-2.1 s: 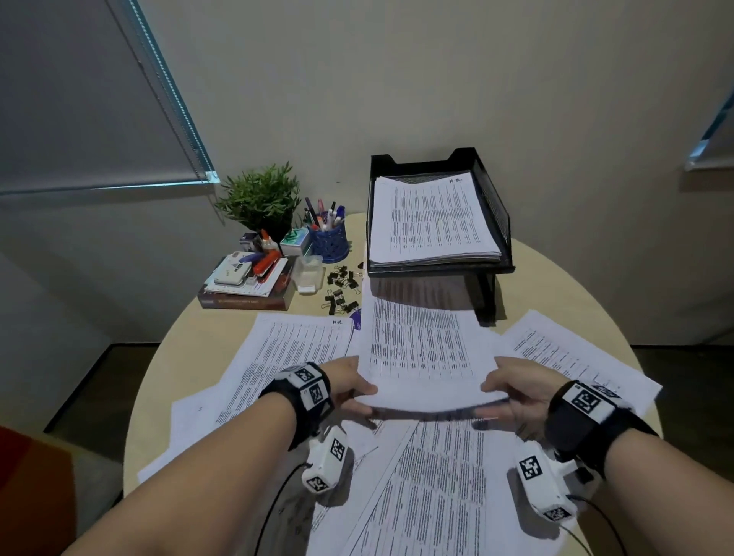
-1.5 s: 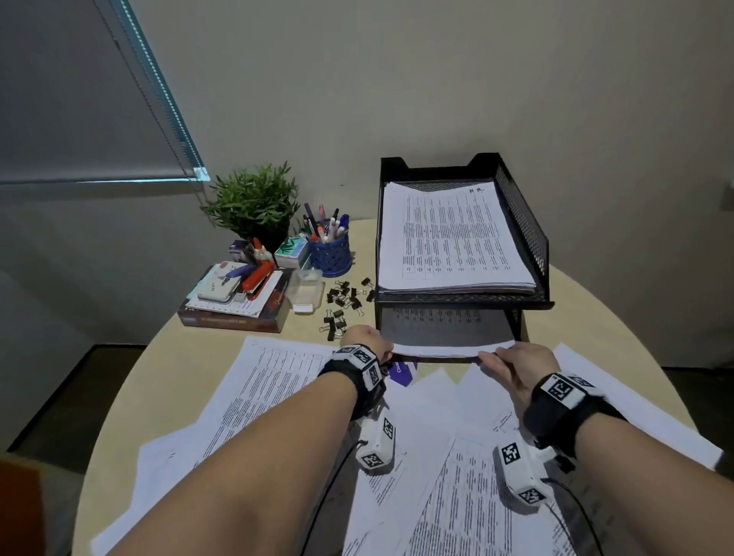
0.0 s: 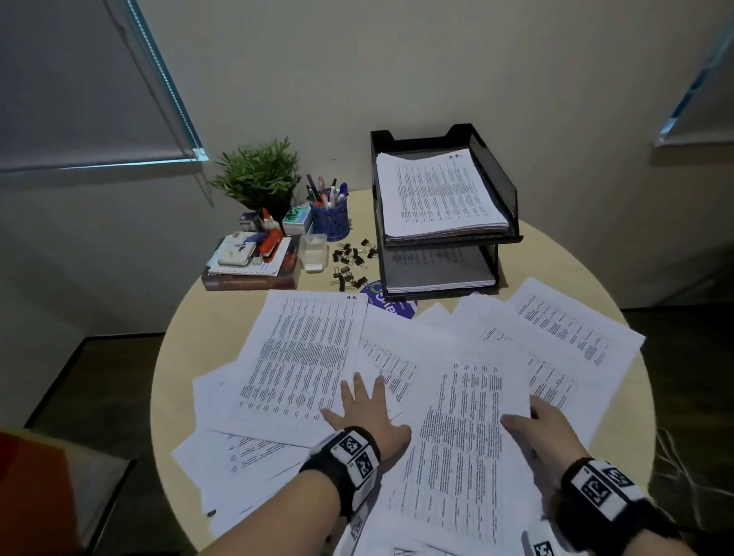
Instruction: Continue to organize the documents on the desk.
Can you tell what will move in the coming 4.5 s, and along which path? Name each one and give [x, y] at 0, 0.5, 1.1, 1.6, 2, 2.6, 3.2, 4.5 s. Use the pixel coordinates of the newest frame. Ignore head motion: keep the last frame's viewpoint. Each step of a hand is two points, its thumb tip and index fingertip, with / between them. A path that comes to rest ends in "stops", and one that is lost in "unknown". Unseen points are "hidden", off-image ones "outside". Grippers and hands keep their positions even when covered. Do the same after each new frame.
document stack marked IT: [456, 445] [497, 409] [518, 357] [409, 399] [393, 397] [433, 408] [412, 417] [468, 346]
printed sheet with corner mark: [292, 361] [296, 357] [326, 366] [340, 371] hidden hidden hidden hidden
printed sheet with handwritten heading: [212, 390] [212, 390] [212, 390] [212, 390] [251, 391] [295, 413] hidden hidden
left hand: [403, 426]/[378, 377] [351, 392]/[324, 355] [363, 384]/[358, 402] [299, 379]/[291, 365] [324, 372]/[330, 381] [274, 360]/[264, 358] [347, 385]/[326, 374] [429, 331]/[402, 293]
right hand: [505, 426]/[500, 414] [551, 372]/[542, 367] [578, 330]/[572, 318] [467, 379]/[464, 369] [450, 391]/[447, 378] [493, 396]/[487, 374] [471, 414]/[471, 411] [509, 320]/[510, 292]

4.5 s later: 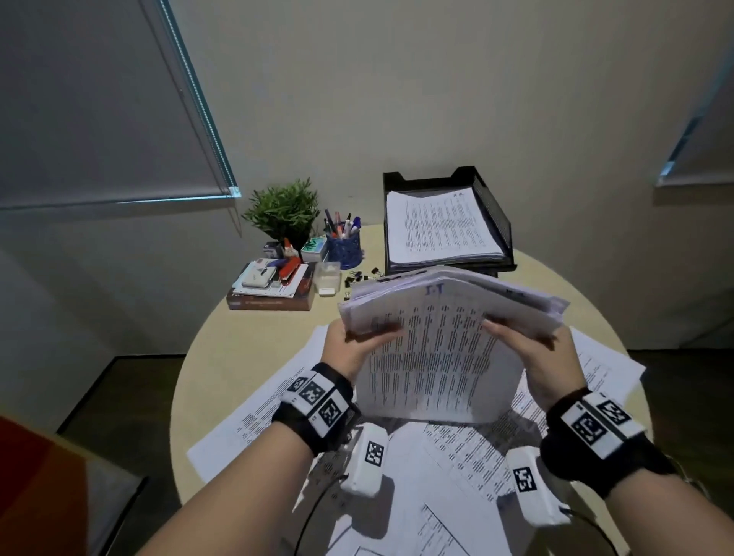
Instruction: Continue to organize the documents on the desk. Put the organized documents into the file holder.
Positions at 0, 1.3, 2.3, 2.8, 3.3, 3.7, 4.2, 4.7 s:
document stack marked IT: [442, 346] [437, 334] [438, 281] [440, 211] [437, 222] stops
stack of printed table sheets: [473, 456] [473, 456] [473, 456] [473, 456] [473, 456] [473, 456] [473, 456] [497, 433]
left hand: [412, 335]/[393, 306] [399, 304]/[396, 288] [402, 346]/[401, 339] [403, 256]/[402, 251] [398, 253]/[381, 253] [379, 337]/[367, 331] [390, 430]/[355, 394] [404, 463]/[384, 402]
right hand: [484, 329]/[486, 306] [474, 307]/[483, 300] [474, 303]/[476, 300] [489, 251]/[483, 243] [484, 249]/[493, 246] [488, 300]/[498, 289] [490, 421]/[503, 397] [509, 448]/[567, 433]

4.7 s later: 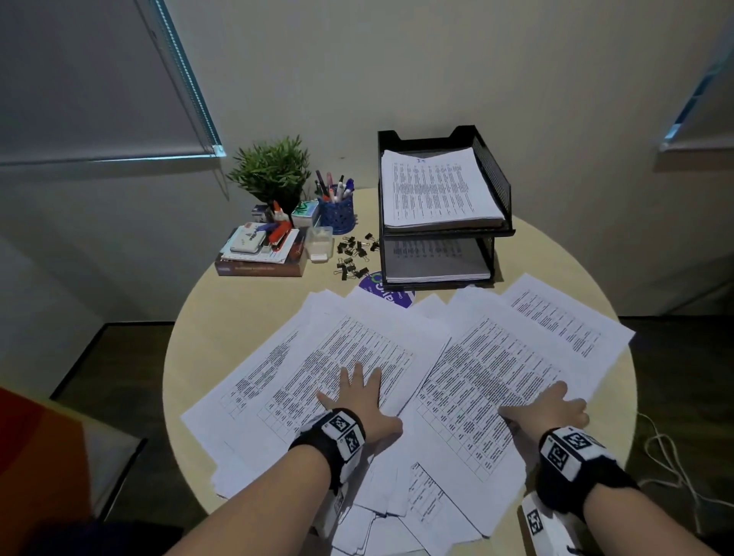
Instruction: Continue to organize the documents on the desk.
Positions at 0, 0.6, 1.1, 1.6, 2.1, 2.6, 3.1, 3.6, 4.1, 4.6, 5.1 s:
stack of printed table sheets: [487, 395] [487, 398] [511, 402] [568, 358] [496, 393] [466, 410] [487, 410] [483, 414] [500, 419] [502, 416] [491, 401]
printed table sheet: [344, 373] [363, 361] [359, 389] [357, 395] [364, 397] [396, 364] hidden hidden hidden hidden hidden
printed sheet marked ADMIN: hidden hidden hidden hidden hidden hidden hidden [392, 377] [396, 406] [388, 406] [324, 355]
left hand: [397, 424]/[378, 367] [368, 347]/[365, 378] [329, 379]/[287, 356] [295, 369]/[286, 365] [336, 384]/[304, 372] [359, 392]/[367, 391] [360, 392]/[353, 392] [374, 385]/[368, 379] [355, 378]/[356, 377] [354, 377]/[347, 349] [414, 385]/[400, 375]
right hand: [500, 409]/[556, 395] [539, 393]/[554, 389] [538, 427]/[544, 415] [597, 366]/[599, 357] [530, 402]/[521, 392] [491, 413]/[505, 412] [530, 431]/[526, 429] [528, 430]/[524, 411] [547, 428]/[548, 411] [555, 431]/[544, 415] [547, 411]/[542, 389]

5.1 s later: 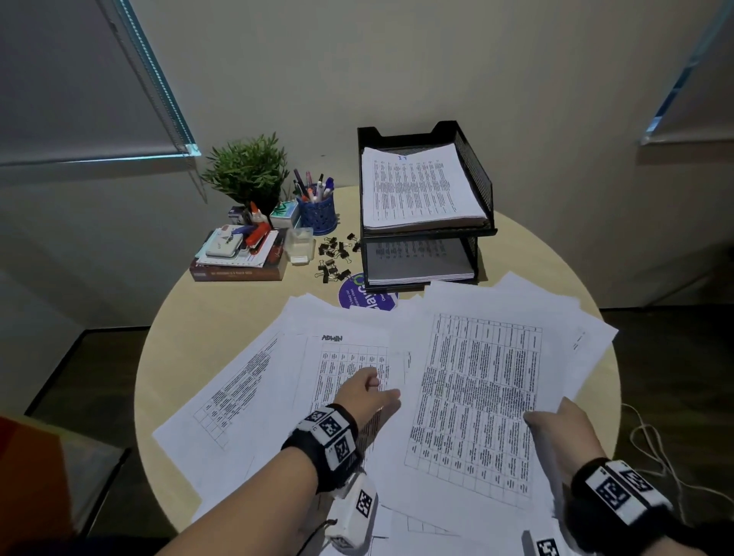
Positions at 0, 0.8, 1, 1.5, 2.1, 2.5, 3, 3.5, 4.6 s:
stack of printed table sheets: [476, 404] [395, 382] [397, 380] [425, 382] [432, 399] [430, 395] [405, 384] [392, 383] [411, 400]
printed table sheet: [568, 321] [527, 363] [550, 345] [430, 372] [436, 396] [434, 390] [407, 383] [391, 386] hidden
printed table sheet: hidden hidden [471, 342] [489, 344] [506, 346] [505, 348] [538, 358] [582, 312] [416, 394]
left hand: [397, 392]/[383, 382] [348, 387]/[336, 384] [348, 391]/[334, 386] [353, 348]/[346, 370] [379, 393]/[351, 384] [369, 388]/[340, 382] [335, 384]/[333, 380] [325, 379]/[319, 375] [338, 362]/[318, 371]
right hand: [531, 416]/[526, 392] [569, 348]/[553, 338] [568, 308]/[556, 298] [500, 360]/[487, 347] [510, 378]/[550, 370] [526, 379]/[536, 381] [614, 345]/[607, 340] [661, 290]/[662, 307] [472, 344]/[493, 349]

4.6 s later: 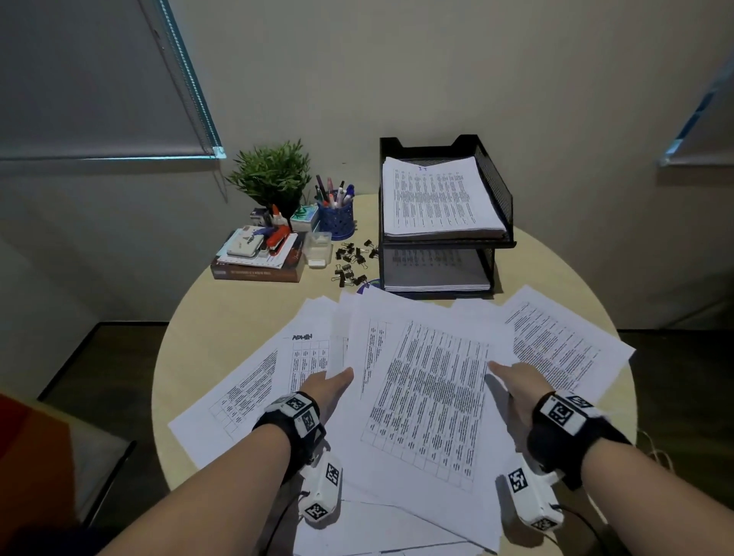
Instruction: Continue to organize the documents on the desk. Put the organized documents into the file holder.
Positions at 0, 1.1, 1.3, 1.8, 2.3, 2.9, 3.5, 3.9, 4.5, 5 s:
stack of printed table sheets: [424, 407] [421, 254] [414, 288] [408, 303] [409, 299] [402, 303] [415, 286] [414, 293] [411, 323] [428, 358]
left hand: [354, 365]/[333, 372] [360, 274]/[346, 265] [362, 284]/[348, 264] [366, 272]/[358, 250] [371, 277]/[361, 258] [376, 281]/[367, 257] [376, 287]/[363, 266] [373, 309]/[362, 291] [392, 357]/[360, 344] [362, 422]/[380, 407]
right hand: [488, 355]/[508, 361] [453, 290]/[460, 285] [451, 299]/[462, 274] [453, 273]/[458, 255] [451, 280]/[457, 257] [495, 224]/[484, 245] [441, 296]/[455, 277] [429, 320]/[446, 313] [445, 362]/[454, 367] [459, 387]/[484, 373]

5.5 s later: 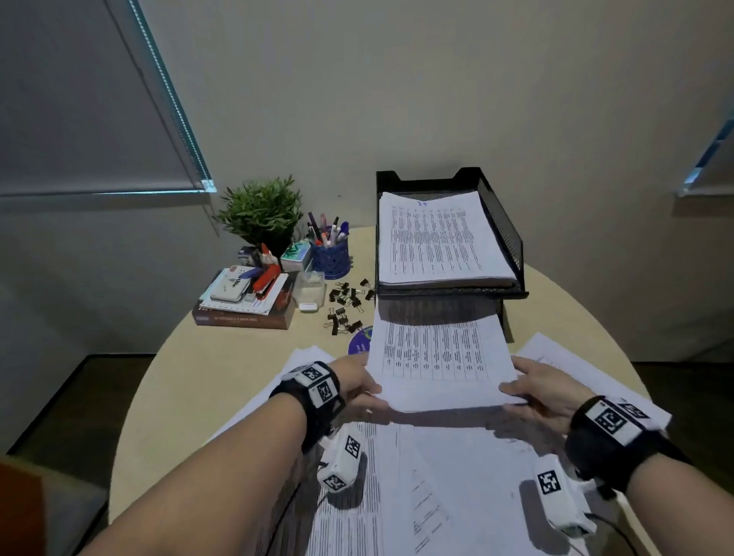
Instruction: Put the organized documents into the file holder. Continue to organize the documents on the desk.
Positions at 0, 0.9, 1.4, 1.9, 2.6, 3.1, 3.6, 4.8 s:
stack of printed table sheets: [442, 355] [443, 323] [437, 319] stops
printed sheet marked ADMIN: [350, 499] [350, 499] [350, 499] [335, 497] [375, 506] [407, 511] [452, 513] [439, 533]
left hand: [375, 392]/[390, 368] [393, 340]/[382, 337] [359, 401]/[351, 395] [278, 444]/[260, 434] [281, 455]/[274, 430] [293, 464]/[289, 456] [301, 479]/[291, 469] [341, 486]/[344, 478]
right hand: [498, 388]/[483, 364] [492, 331]/[497, 338] [486, 407]/[494, 406] [435, 461]/[437, 461] [416, 476]/[442, 478] [459, 480]/[467, 491] [503, 483]/[518, 495] [493, 472]/[501, 466]

